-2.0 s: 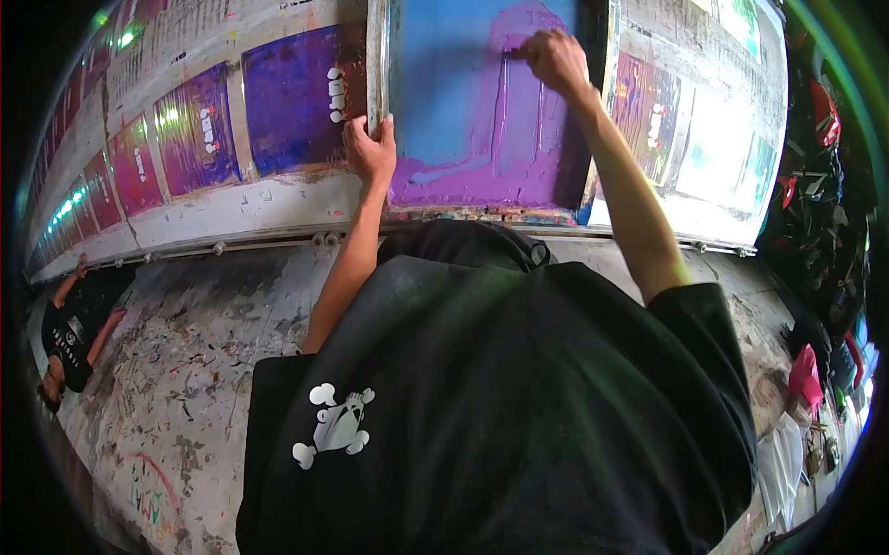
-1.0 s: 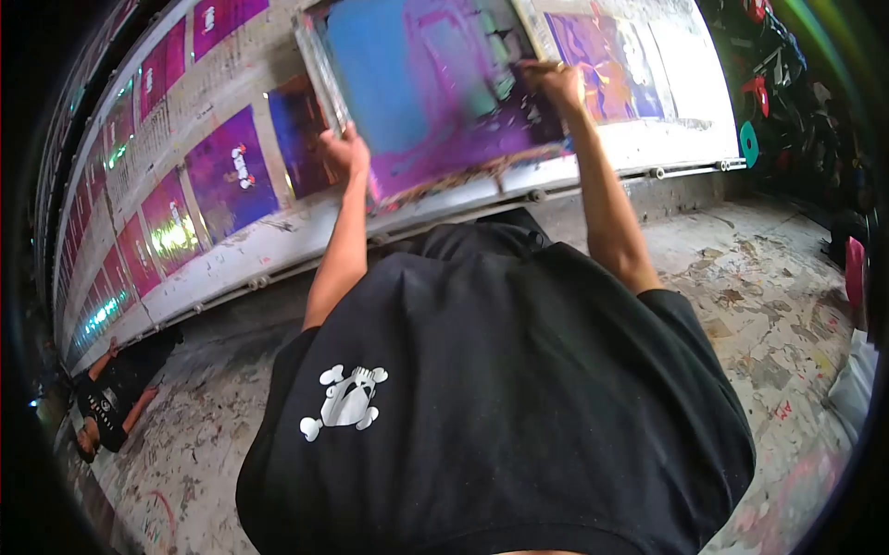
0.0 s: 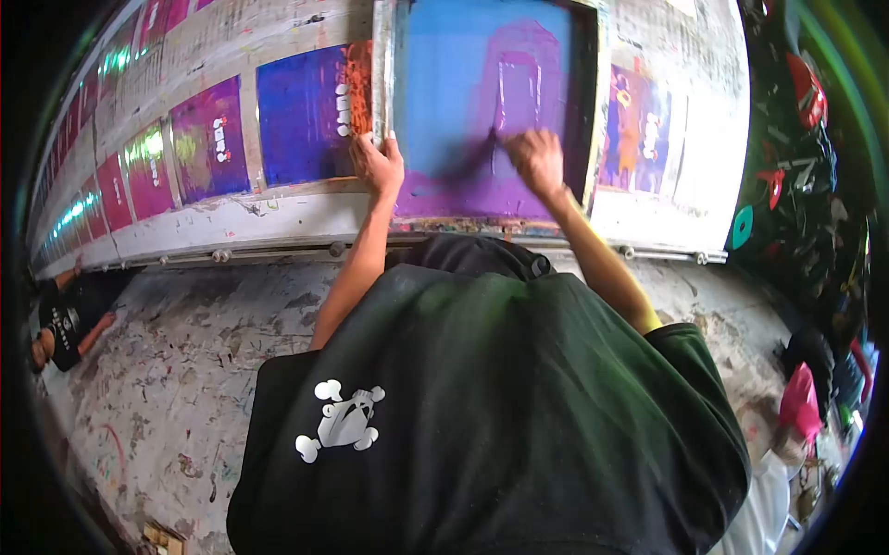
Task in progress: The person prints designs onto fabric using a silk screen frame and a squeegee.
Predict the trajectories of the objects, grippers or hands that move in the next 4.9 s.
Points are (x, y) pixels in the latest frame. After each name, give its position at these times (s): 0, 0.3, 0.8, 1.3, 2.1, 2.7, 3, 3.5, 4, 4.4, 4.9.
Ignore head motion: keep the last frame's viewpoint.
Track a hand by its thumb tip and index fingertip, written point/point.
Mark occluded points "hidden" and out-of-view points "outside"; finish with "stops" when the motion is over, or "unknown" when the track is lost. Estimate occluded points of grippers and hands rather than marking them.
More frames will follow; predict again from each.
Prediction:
silk screen frame with blue mesh and purple ink: (489, 105) (486, 104) (498, 112) (641, 139) (646, 148) (636, 132) (644, 135) (642, 139) (707, 161) (715, 173) (706, 153)
small ink-covered squeegee: (508, 140) (516, 114) (582, 163) (690, 185) (700, 186) (667, 203) (665, 107) (677, 189) (743, 181) (741, 208) (713, 212)
left hand: (391, 131)/(372, 133) (392, 128)/(364, 128) (398, 121)/(375, 128) (565, 135)/(545, 138) (572, 132)/(553, 134) (567, 135)/(548, 133) (572, 135)/(552, 136) (569, 131)/(543, 127) (663, 152)/(648, 151) stops
right hand: (518, 147)/(505, 138) (512, 110)/(523, 115) (579, 167)/(580, 158) (685, 189)/(685, 182) (694, 191)/(697, 182) (674, 206)/(673, 199) (668, 100)/(671, 105) (672, 192)/(675, 189) (744, 184)/(744, 178) (739, 210)/(739, 203) (714, 217)/(713, 212)

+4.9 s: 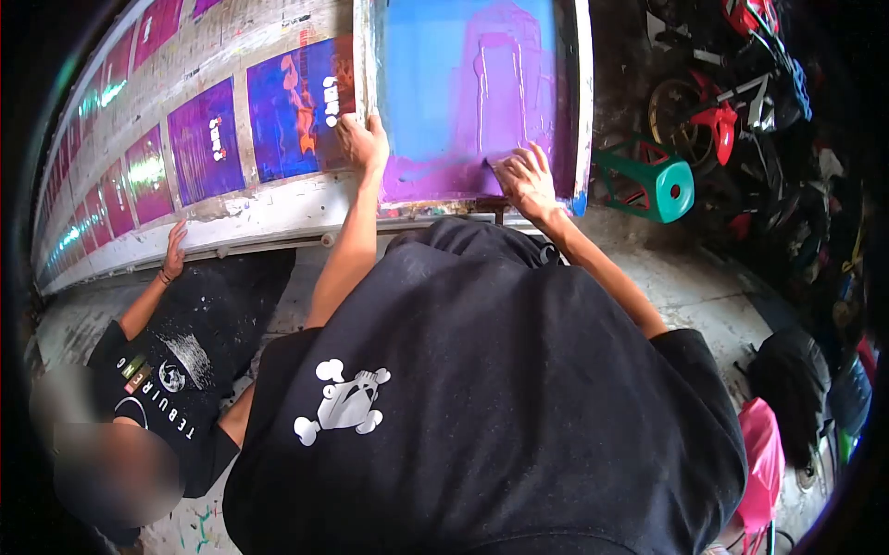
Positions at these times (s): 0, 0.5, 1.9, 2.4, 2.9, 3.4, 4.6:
silk screen frame with blue mesh and purple ink: (475, 89) (455, 83) (667, 41) outside hidden hidden outside
small ink-covered squeegee: (501, 169) (484, 136) (735, 91) outside hidden hidden outside
left hand: (374, 114)/(357, 120) (366, 107)/(343, 111) (589, 42)/(569, 46) outside unknown
right hand: (506, 175)/(498, 169) (486, 136)/(493, 137) (748, 99)/(743, 88) outside unknown

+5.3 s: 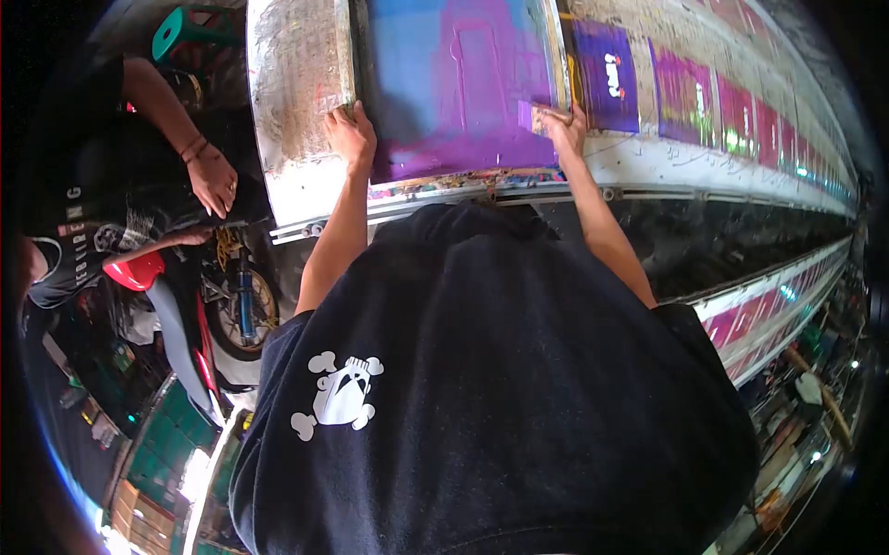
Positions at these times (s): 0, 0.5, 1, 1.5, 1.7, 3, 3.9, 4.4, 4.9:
silk screen frame with blue mesh and purple ink: (458, 76) (456, 74) (456, 80) (458, 77) (456, 75) (457, 80) (452, 71) (426, 85) (453, 81)
small ink-covered squeegee: (535, 117) (541, 130) (527, 131) (521, 133) (446, 144) (518, 145) (490, 144) (498, 143) (506, 143)
right hand: (544, 113)/(551, 110) (537, 137)/(549, 124) (534, 134)/(528, 122) (516, 131)/(519, 129) (438, 144)/(441, 142) (527, 144)/(529, 137) (487, 140)/(492, 129) (484, 143)/(485, 137) (505, 145)/(510, 132)

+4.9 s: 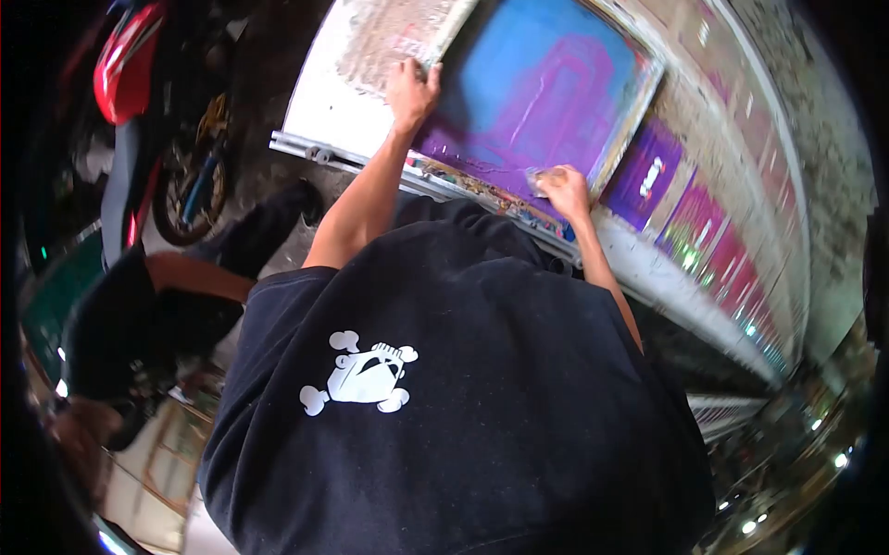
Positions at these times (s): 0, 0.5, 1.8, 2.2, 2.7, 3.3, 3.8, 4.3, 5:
silk screen frame with blue mesh and purple ink: (535, 104) (543, 101) (545, 99) (651, 167) (648, 179) (649, 169) (651, 179) (704, 225) (702, 235)
small ink-covered squeegee: (539, 182) (571, 182) (580, 167) (670, 221) (655, 234) (682, 151) (664, 236) (715, 260) (696, 273)
left hand: (439, 67)/(419, 70) (443, 70)/(420, 69) (449, 66)/(425, 64) (589, 137)/(570, 134) (589, 146)/(571, 138) (590, 143)/(571, 136) (590, 147)/(571, 138) (666, 203)/(652, 199) (676, 221)/(666, 216)
right hand: (539, 183)/(548, 174) (574, 186)/(579, 185) (584, 166)/(591, 171) (675, 219)/(677, 218) (663, 235)/(667, 236) (679, 146)/(682, 151) (663, 235)/(671, 234) (720, 261)/(719, 255) (699, 275)/(700, 273)

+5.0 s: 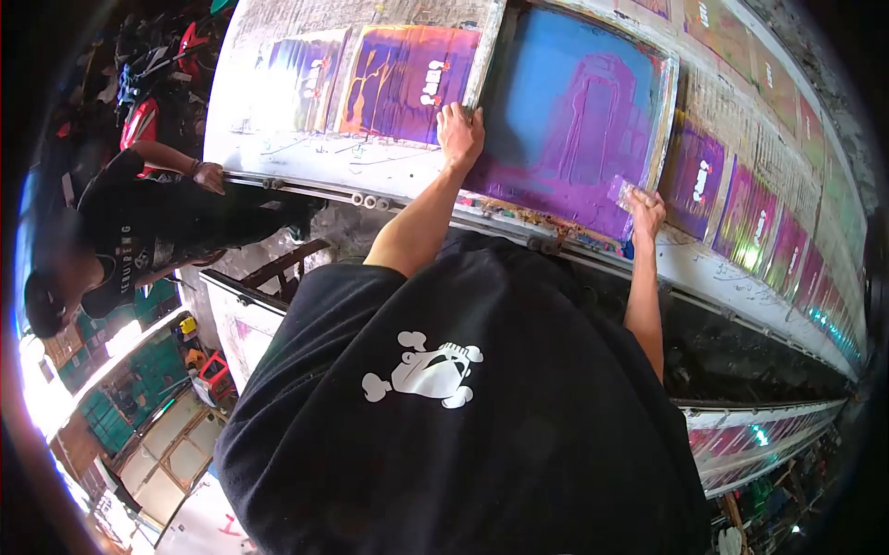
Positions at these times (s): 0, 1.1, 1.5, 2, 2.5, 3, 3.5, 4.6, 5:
silk screen frame with blue mesh and purple ink: (572, 119) (574, 124) (697, 167) (691, 181) (695, 180) (700, 178) (741, 206) (761, 226) (763, 228)
small ink-covered squeegee: (624, 193) (628, 182) (732, 217) (714, 238) (703, 215) (700, 234) (764, 238) (778, 202) (767, 272)
left hand: (481, 110)/(462, 111) (486, 109)/(465, 112) (635, 151)/(618, 151) (632, 162)/(614, 157) (635, 164)/(616, 158) (646, 162)/(623, 147) (690, 188)/(674, 186) (730, 215)/(719, 209) (736, 214)/(722, 199)
right hand: (629, 192)/(635, 192) (633, 184)/(638, 186) (735, 218)/(738, 215) (717, 239)/(721, 235) (704, 214)/(704, 209) (703, 231)/(705, 230) (766, 237)/(767, 234) (778, 202)/(778, 204) (765, 273)/(766, 271)

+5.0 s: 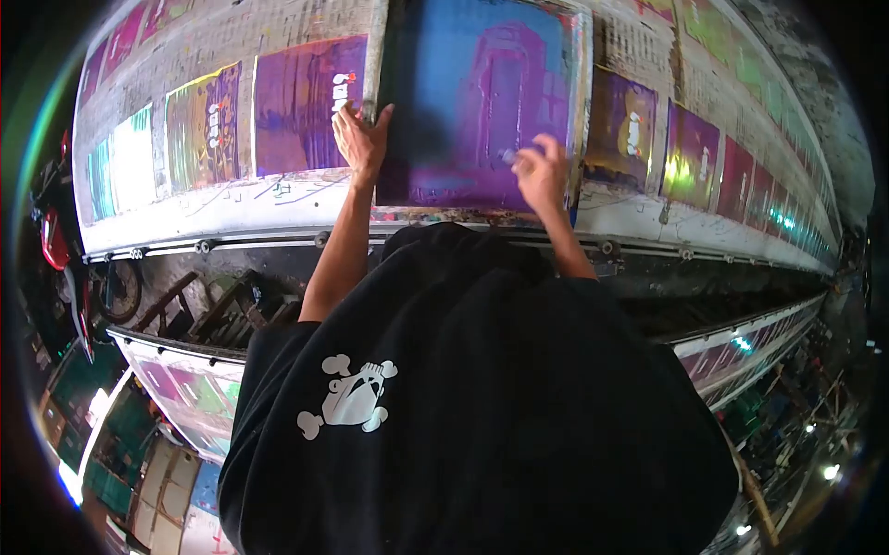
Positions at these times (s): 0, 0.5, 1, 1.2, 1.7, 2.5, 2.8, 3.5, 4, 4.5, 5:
silk screen frame with blue mesh and purple ink: (479, 100) (586, 107) (624, 141) (623, 143) (626, 130) (691, 159) (709, 179) (698, 166) (703, 165) (730, 174) (745, 191)
small ink-covered squeegee: (518, 160) (646, 146) (658, 183) (659, 184) (651, 98) (716, 183) (724, 210) (711, 219) (712, 209) (744, 201) (749, 218)
left hand: (392, 107)/(352, 104) (494, 105)/(468, 111) (557, 126)/(536, 126) (555, 126)/(533, 125) (558, 125)/(537, 126) (641, 146)/(623, 147) (670, 160)/(654, 155) (667, 160)/(654, 159) (671, 160)/(657, 158) (697, 162)/(680, 156) (724, 185)/(714, 179)
right hand: (512, 163)/(515, 160) (651, 142)/(650, 142) (663, 183)/(668, 180) (661, 187)/(665, 184) (649, 100)/(652, 104) (719, 183)/(719, 180) (727, 210)/(727, 210) (711, 217)/(713, 213) (712, 207)/(712, 207) (749, 199)/(745, 201) (750, 217)/(754, 213)

